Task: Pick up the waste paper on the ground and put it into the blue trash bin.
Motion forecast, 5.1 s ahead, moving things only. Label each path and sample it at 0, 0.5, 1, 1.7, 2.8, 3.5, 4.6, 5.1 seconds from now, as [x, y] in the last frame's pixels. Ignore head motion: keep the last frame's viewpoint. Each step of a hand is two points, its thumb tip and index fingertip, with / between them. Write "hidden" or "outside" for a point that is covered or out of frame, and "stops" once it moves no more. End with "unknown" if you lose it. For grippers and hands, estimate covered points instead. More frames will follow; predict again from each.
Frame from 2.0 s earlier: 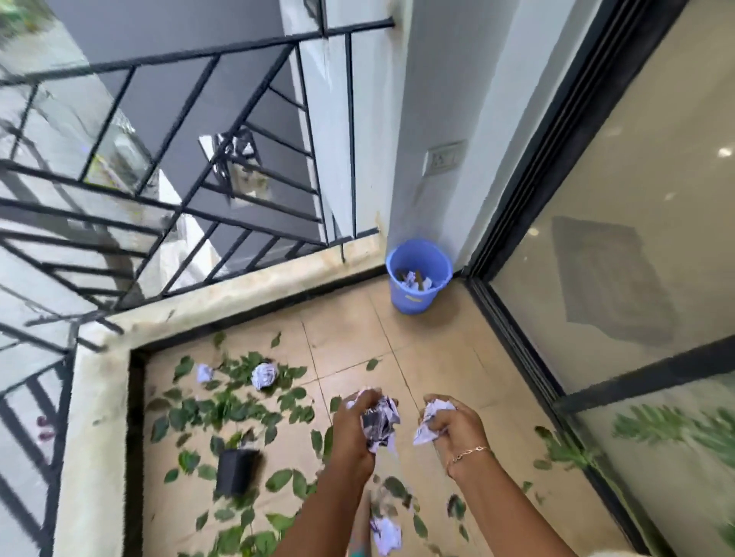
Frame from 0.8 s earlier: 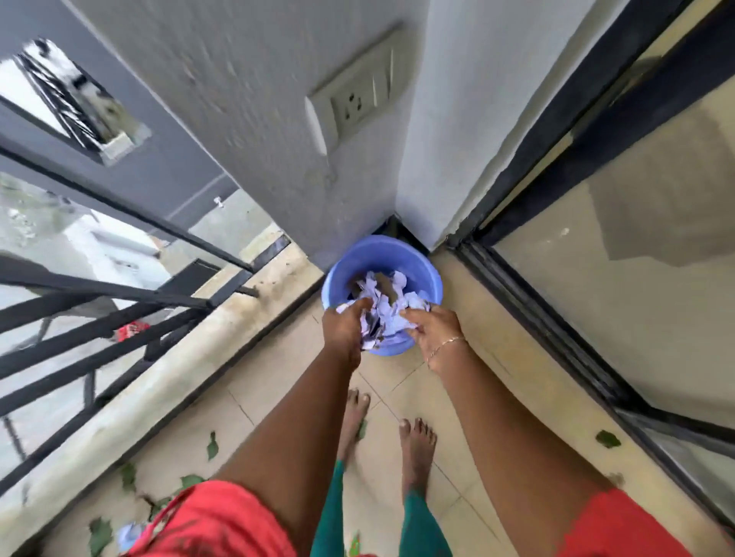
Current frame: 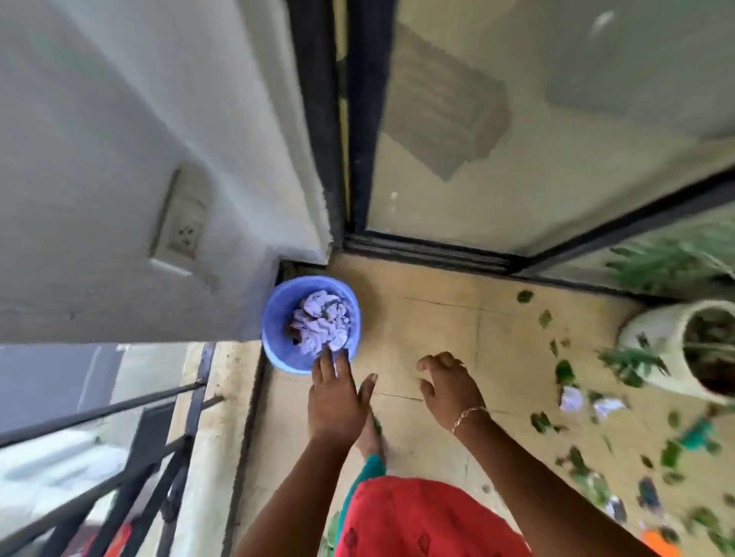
tiny white paper scrap: hidden hidden hidden hidden hidden [680, 540] [658, 500] [643, 491]
left hand: [372, 373]/[341, 350] outside/[528, 509] outside outside outside outside/[669, 551] [609, 504]/[599, 493] [599, 504]/[603, 508]
right hand: [422, 375]/[417, 359] outside outside outside outside [730, 540]/[709, 527] [652, 490]/[645, 490] [624, 485]/[626, 483]

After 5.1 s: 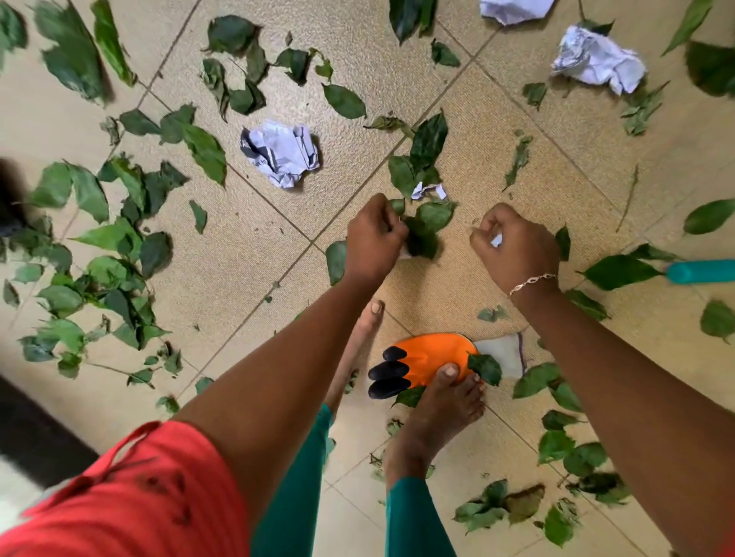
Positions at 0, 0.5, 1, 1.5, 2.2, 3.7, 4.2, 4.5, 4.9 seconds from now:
dark paper scrap: hidden hidden [502, 207] [562, 157] [585, 182] hidden hidden hidden hidden
elongated crumpled white paper: [598, 60] [598, 60] [598, 60] [598, 60] [573, 131] hidden hidden hidden hidden
smooth white paper wad: [516, 9] [516, 9] [516, 9] [516, 9] outside [336, 287] hidden hidden hidden
tiny white paper scrap: [496, 239] [459, 191] [513, 171] [590, 112] hidden hidden hidden hidden hidden
twisted white paper scrap: [428, 191] [425, 189] [482, 178] [558, 128] hidden hidden hidden hidden hidden
left hand: [398, 223]/[395, 225] [406, 208]/[395, 210] [397, 277]/[396, 250] [412, 238]/[420, 225] [499, 26]/outside unknown
right hand: [472, 224]/[482, 232] [430, 188]/[447, 181] [484, 185]/[494, 175] [548, 101]/[555, 113] [574, 128]/[565, 125] unknown

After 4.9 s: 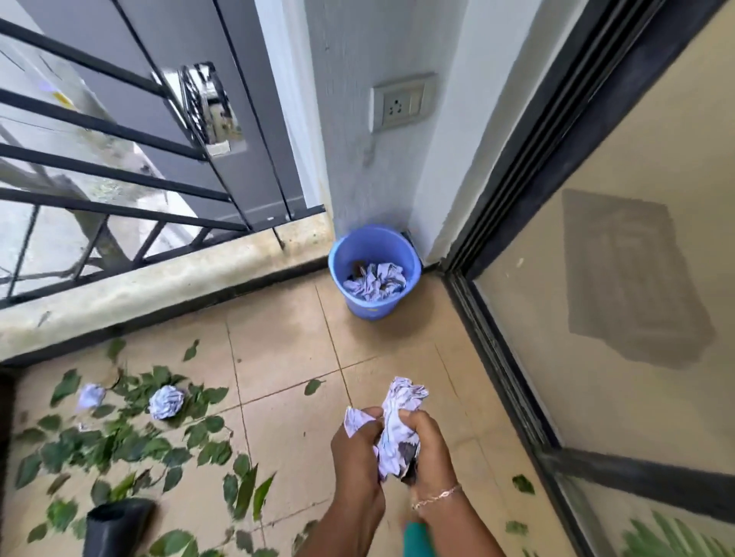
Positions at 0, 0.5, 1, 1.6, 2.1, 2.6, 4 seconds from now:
dark paper scrap: [408, 461] [417, 306] [388, 241] hidden hidden hidden hidden
elongated crumpled white paper: [399, 423] [405, 280] [378, 235] hidden hidden hidden hidden
smooth white paper wad: [358, 423] [375, 301] [363, 244] hidden hidden hidden hidden
left hand: [388, 428]/[393, 423] [386, 292]/[397, 289] [345, 227]/[365, 242] [330, 291]/[325, 310] [257, 457]/[265, 468] outside outside
right hand: [391, 417]/[362, 412] [398, 274]/[385, 282] [390, 218]/[378, 238] [365, 273]/[367, 277] [310, 415]/[318, 415] outside outside

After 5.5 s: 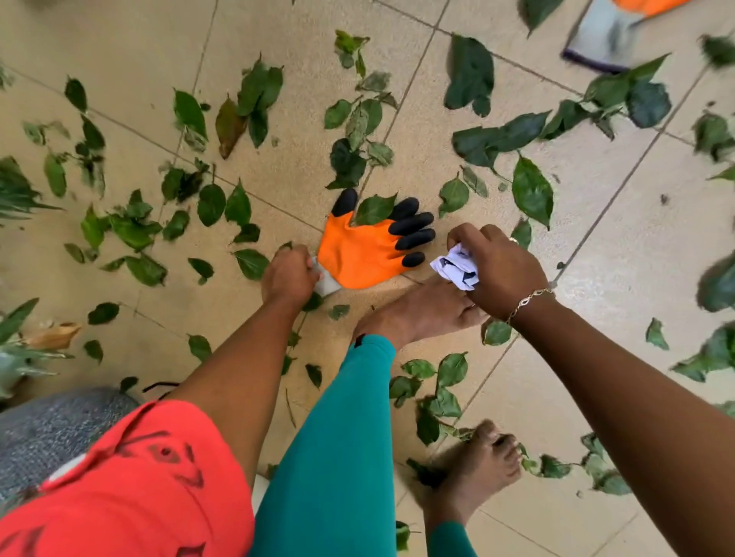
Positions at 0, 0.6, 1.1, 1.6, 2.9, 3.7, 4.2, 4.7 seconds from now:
crumpled white paper with black print: [457, 268] [638, 307] outside outside hidden hidden hidden hidden
left hand: [317, 266]/[307, 262] [538, 242]/[545, 253] outside outside outside unknown
right hand: [449, 269]/[453, 242] [621, 290]/[623, 322] outside outside outside outside outside outside

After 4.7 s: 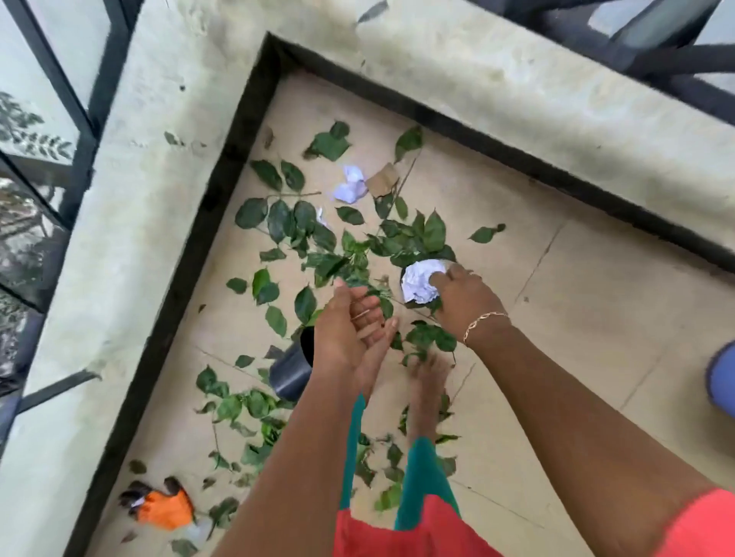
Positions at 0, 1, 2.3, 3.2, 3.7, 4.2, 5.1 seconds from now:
large white paper ball: [423, 281] [415, 247] hidden [414, 246] [440, 249] [615, 318] hidden
small white paper wad: [350, 185] [350, 185] [350, 185] [385, 176] [368, 189] [466, 260] outside
brown cardboard piece: [382, 180] [382, 180] [382, 180] [391, 176] [386, 180] [474, 230] outside
left hand: [342, 279]/[372, 292] [316, 230]/[320, 231] [315, 189]/[317, 177] [391, 162]/[388, 147] [371, 167]/[363, 170] [456, 236]/[457, 245] outside
right hand: [442, 302]/[431, 274] [410, 245]/[406, 238] unknown

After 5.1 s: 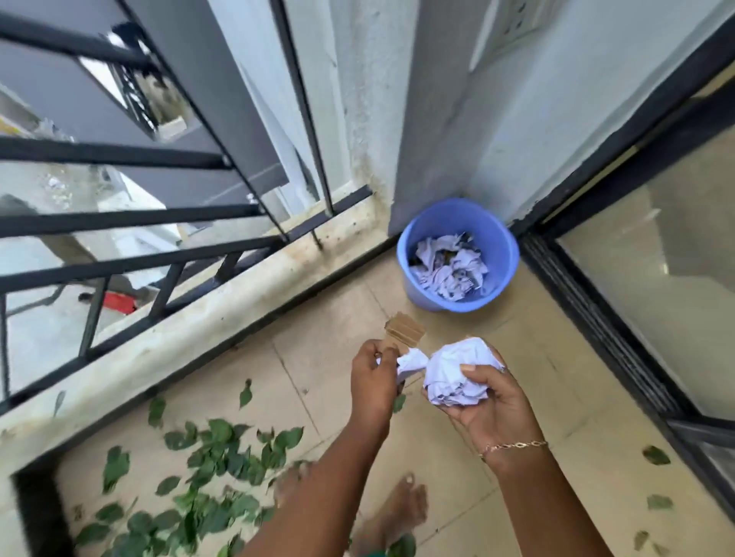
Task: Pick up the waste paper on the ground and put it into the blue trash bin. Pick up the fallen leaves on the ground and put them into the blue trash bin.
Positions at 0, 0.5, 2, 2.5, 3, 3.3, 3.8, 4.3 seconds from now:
large white paper ball: [461, 372] [535, 252] [679, 494] hidden hidden hidden hidden hidden
small white paper wad: [409, 362] [459, 272] hidden hidden hidden hidden hidden hidden
brown cardboard piece: [403, 331] [454, 250] hidden hidden hidden hidden hidden hidden
left hand: [391, 351]/[394, 361] [437, 264]/[442, 271] outside unknown
right hand: [454, 381]/[449, 345] [531, 251]/[502, 260] outside unknown

